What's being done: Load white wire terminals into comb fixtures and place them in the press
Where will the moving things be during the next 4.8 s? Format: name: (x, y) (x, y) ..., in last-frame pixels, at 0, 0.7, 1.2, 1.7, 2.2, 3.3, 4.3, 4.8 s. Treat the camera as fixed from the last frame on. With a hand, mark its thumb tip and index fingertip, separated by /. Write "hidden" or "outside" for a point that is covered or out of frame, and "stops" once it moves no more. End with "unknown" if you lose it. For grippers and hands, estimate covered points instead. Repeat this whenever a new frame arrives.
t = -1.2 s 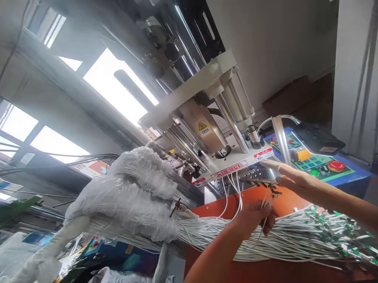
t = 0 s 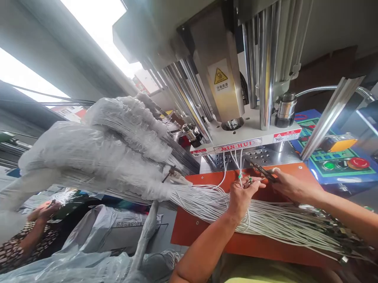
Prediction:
small bunch of white wires with green terminals: (246, 197) (256, 206) (256, 206) (254, 207) (253, 207) (255, 205) (255, 207) (253, 205)
left hand: (260, 181)/(263, 182) (267, 191)/(271, 193) (267, 190)/(272, 190) (270, 189)/(269, 187) (261, 182)/(261, 184) (262, 178)/(259, 183) (260, 185)/(268, 185) (260, 175)/(264, 180)

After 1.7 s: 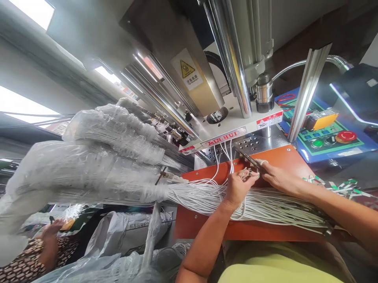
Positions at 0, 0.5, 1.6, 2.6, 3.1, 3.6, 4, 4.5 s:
left hand: (258, 177)/(258, 175) (249, 171)/(250, 173) (249, 168)/(248, 173) (249, 174)/(257, 173) (247, 165)/(251, 170) (248, 167)/(244, 172) stops

